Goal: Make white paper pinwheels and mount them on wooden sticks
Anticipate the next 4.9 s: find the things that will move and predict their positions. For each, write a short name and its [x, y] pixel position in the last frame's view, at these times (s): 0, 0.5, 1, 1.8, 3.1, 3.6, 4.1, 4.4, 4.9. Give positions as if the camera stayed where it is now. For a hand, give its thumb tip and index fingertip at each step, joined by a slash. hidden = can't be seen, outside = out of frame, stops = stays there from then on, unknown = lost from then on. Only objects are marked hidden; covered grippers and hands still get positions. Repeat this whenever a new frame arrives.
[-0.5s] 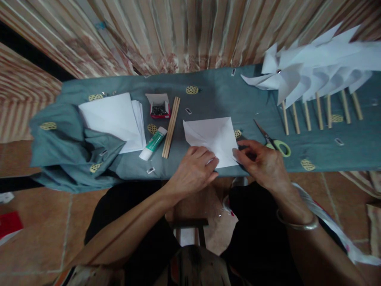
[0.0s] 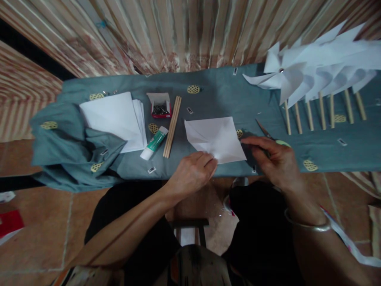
right hand: [251, 149]/[240, 143] [248, 156]/[236, 155] [231, 159]/[228, 157] [223, 151]/[222, 153] [220, 149]/[222, 151] [221, 150]/[221, 152] [221, 150]/[218, 148] [221, 151]/[212, 145] [219, 157]/[210, 150]

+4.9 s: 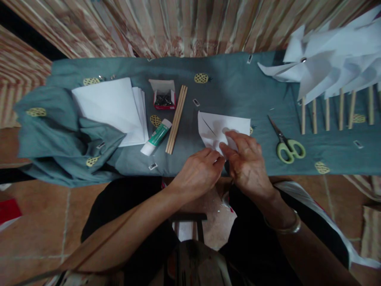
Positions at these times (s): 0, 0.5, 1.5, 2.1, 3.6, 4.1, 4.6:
left hand: [219, 167]/[221, 164] [218, 168]/[218, 166] [219, 168]/[220, 164] [214, 169]/[220, 164] [201, 154]/[215, 146] [216, 173]/[219, 167] [215, 173]/[216, 168]
right hand: [226, 155]/[217, 147] [221, 153]/[212, 148] [246, 132]/[249, 113] [245, 123]/[242, 111] [233, 158]/[217, 145] [232, 150]/[217, 143] [242, 139]/[243, 127]

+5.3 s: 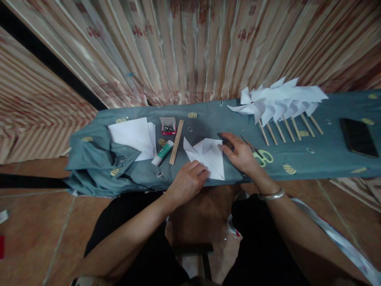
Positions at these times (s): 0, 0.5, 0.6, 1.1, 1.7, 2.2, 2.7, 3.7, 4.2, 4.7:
left hand: [207, 177]/[207, 176] [206, 177]/[206, 176] [206, 177]/[206, 176] [210, 175]/[208, 175] [208, 169]/[209, 170] [208, 170]/[212, 169] [207, 170]/[212, 168] [207, 169]/[211, 168] [207, 169]/[211, 168] [207, 173]/[210, 168]
right hand: [222, 145]/[219, 136] [225, 144]/[224, 134] [228, 143]/[227, 134] [231, 163]/[222, 161] [219, 163]/[217, 164] [215, 161]/[214, 162] [215, 160]/[214, 162] [217, 163]/[206, 156] stops

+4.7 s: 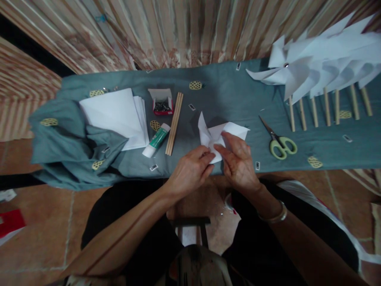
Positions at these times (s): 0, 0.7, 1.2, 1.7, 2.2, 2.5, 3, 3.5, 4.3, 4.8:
left hand: [212, 165]/[216, 160] [210, 165]/[213, 162] [207, 159]/[214, 154] [201, 142]/[211, 135] [220, 171]/[218, 165] [221, 168]/[217, 165] [219, 167]/[216, 166] [215, 166]/[224, 157] [216, 165]/[222, 162] [215, 165]/[221, 161]
right hand: [223, 156]/[210, 145] [242, 135]/[237, 122] [243, 132]/[240, 124] [239, 153]/[236, 146] [241, 153]/[240, 142] [240, 154]/[239, 141] [237, 158]/[232, 154] [227, 150]/[228, 151] [231, 157]/[217, 146] [229, 158]/[215, 145]

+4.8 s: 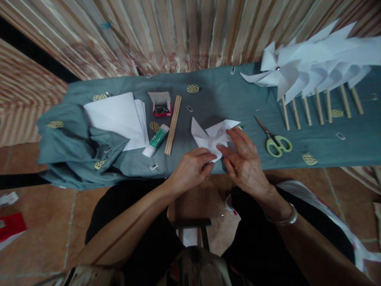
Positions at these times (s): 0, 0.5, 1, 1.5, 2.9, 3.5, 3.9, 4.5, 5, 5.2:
left hand: [212, 164]/[218, 160] [212, 163]/[219, 160] [212, 163]/[219, 161] [212, 163]/[218, 161] [210, 171]/[218, 164] [209, 167]/[216, 160] [191, 155]/[198, 146] [197, 167]/[205, 158] [199, 170]/[206, 160] [199, 169]/[206, 161]
right hand: [226, 156]/[212, 144] [225, 155]/[209, 143] [223, 154]/[210, 144] [219, 153]/[208, 143] [223, 154]/[212, 144] [219, 157]/[209, 144] stops

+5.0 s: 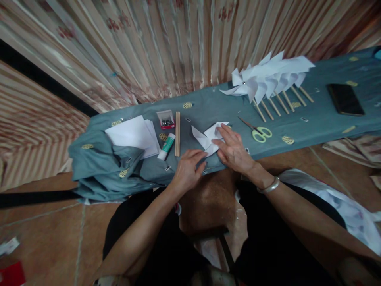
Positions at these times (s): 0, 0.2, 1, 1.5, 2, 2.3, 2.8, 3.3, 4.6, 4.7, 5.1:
white paper pinwheel without a stick: [211, 141] [211, 141] [211, 140] [212, 138] [210, 142] [209, 142] [209, 143] [204, 141] [205, 131] [204, 131] [209, 134]
left hand: [205, 162]/[209, 155] [205, 162]/[209, 155] [207, 139]/[207, 135] [206, 134]/[211, 137] [214, 143]/[209, 141] [213, 143]/[209, 142] [212, 144]/[209, 142] [208, 142]/[202, 137] [207, 135]/[203, 127] [206, 135]/[201, 127] [210, 136]/[205, 130]
right hand: [219, 150]/[210, 142] [218, 150]/[209, 143] [220, 148]/[211, 143] [217, 152]/[210, 137] [210, 169]/[212, 140] [212, 172]/[212, 141] [214, 171]/[212, 142] [230, 138]/[231, 118] [203, 133]/[208, 121] [203, 134]/[207, 122] [208, 137]/[212, 127]

